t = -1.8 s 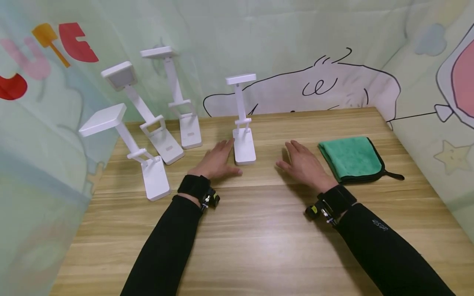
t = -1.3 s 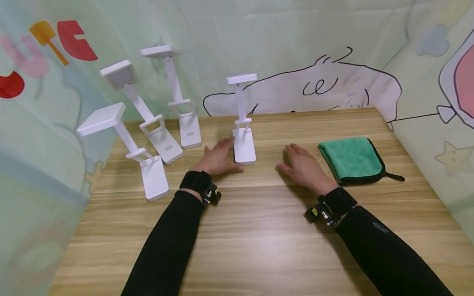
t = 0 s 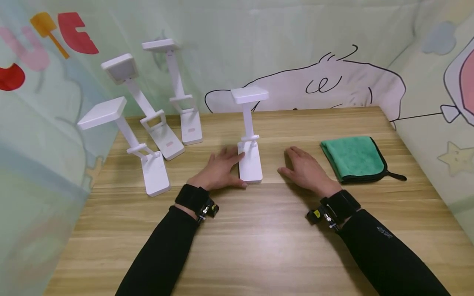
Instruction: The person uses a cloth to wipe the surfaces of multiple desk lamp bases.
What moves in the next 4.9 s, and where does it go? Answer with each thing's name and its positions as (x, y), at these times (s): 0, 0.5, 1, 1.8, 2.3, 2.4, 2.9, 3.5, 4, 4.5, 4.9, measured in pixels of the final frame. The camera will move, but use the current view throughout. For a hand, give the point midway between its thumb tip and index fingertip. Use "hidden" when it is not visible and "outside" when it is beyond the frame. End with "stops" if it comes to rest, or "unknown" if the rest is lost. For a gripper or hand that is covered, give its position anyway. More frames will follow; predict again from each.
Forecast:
green cloth with black trim: (354, 159) (354, 159) (354, 159) (350, 157) (321, 162) (314, 163) (264, 160) (257, 164) (275, 166) (263, 163) (277, 160)
right hand: (289, 159) (290, 160) (293, 160) (341, 147) (323, 158) (314, 157) (268, 155) (260, 162) (275, 162) (266, 156) (278, 154)

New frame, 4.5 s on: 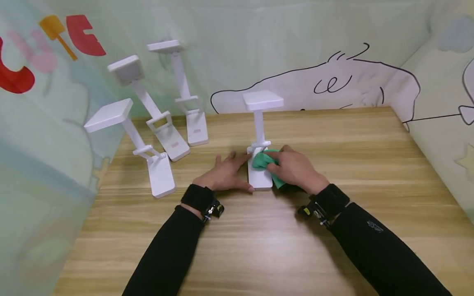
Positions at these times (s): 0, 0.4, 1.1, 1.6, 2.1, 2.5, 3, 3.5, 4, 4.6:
green cloth with black trim: (270, 165) (283, 163) (287, 157) (280, 159) (282, 175) (288, 189) (265, 169) (281, 189) (264, 169) (282, 188)
right hand: (272, 158) (285, 156) (288, 147) (275, 145) (281, 161) (284, 174) (267, 164) (277, 183) (266, 166) (281, 182)

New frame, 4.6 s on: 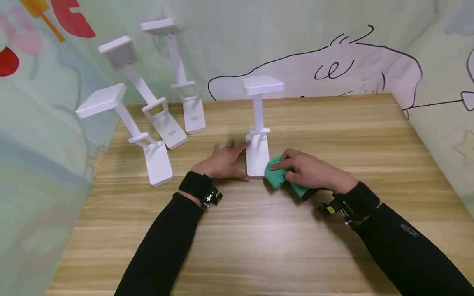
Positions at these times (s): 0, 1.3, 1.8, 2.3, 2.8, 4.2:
green cloth with black trim: (282, 177) (287, 161) (279, 178) (266, 159) (276, 179) (285, 196)
right hand: (281, 171) (288, 144) (277, 161) (268, 147) (272, 164) (276, 180)

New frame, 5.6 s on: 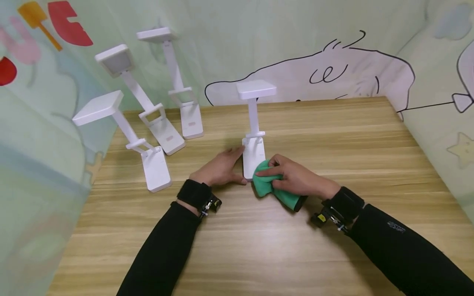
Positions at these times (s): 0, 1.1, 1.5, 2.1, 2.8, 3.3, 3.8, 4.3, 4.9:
green cloth with black trim: (273, 186) (250, 167) (221, 150) (240, 137) (236, 149) (242, 154) (237, 160) (238, 175) (239, 165)
left hand: (252, 163) (258, 149) (229, 136) (249, 134) (241, 148) (248, 155) (242, 158) (246, 167) (247, 164)
right hand: (269, 178) (261, 155) (261, 167) (260, 171) (260, 169) (260, 169) (261, 168) (261, 166) (265, 163)

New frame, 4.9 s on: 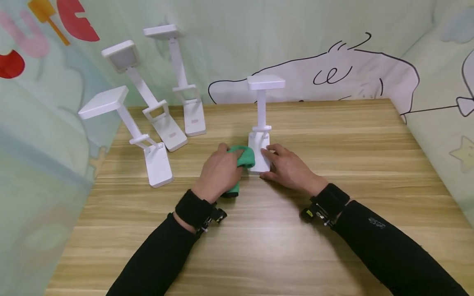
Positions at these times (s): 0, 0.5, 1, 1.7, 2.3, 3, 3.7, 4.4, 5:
white folding desk lamp: (261, 127) (262, 128) (262, 127) (262, 127) (262, 127) (262, 127) (262, 127) (292, 117) (339, 102)
green cloth with black trim: (240, 163) (252, 173) (234, 169) (246, 187) (258, 170) (256, 171) (234, 168) stops
left hand: (248, 163) (256, 173) (240, 166) (259, 179) (269, 176) (260, 168) (239, 161) stops
right hand: (267, 162) (269, 161) (269, 162) (269, 162) (272, 160) (270, 161) (268, 162) (292, 150) (329, 137)

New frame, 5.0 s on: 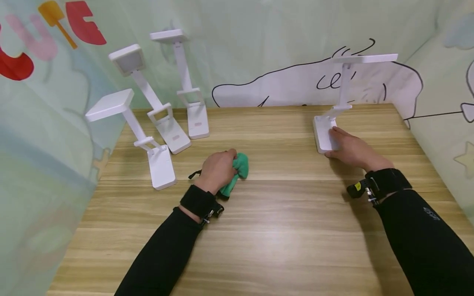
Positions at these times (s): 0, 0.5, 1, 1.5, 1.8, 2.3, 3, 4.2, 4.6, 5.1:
white folding desk lamp: (342, 106) (357, 103) stops
green cloth with black trim: (236, 171) (237, 171) (238, 173) (247, 161) (261, 162) (264, 157) (286, 157) (286, 160) (287, 160) (289, 158)
white folding desk lamp with grey button: (187, 90) (187, 90) (187, 90) (187, 90) (187, 90) (187, 90) (187, 90) (192, 92) (208, 100) (230, 114)
left hand: (241, 164) (241, 164) (241, 164) (249, 143) (264, 144) (264, 137) (225, 132) (219, 132) (227, 145) (246, 155)
right hand: (332, 141) (343, 137) (343, 139) (292, 144) (271, 150) (270, 149) (292, 147) (291, 150) (292, 149) (295, 148)

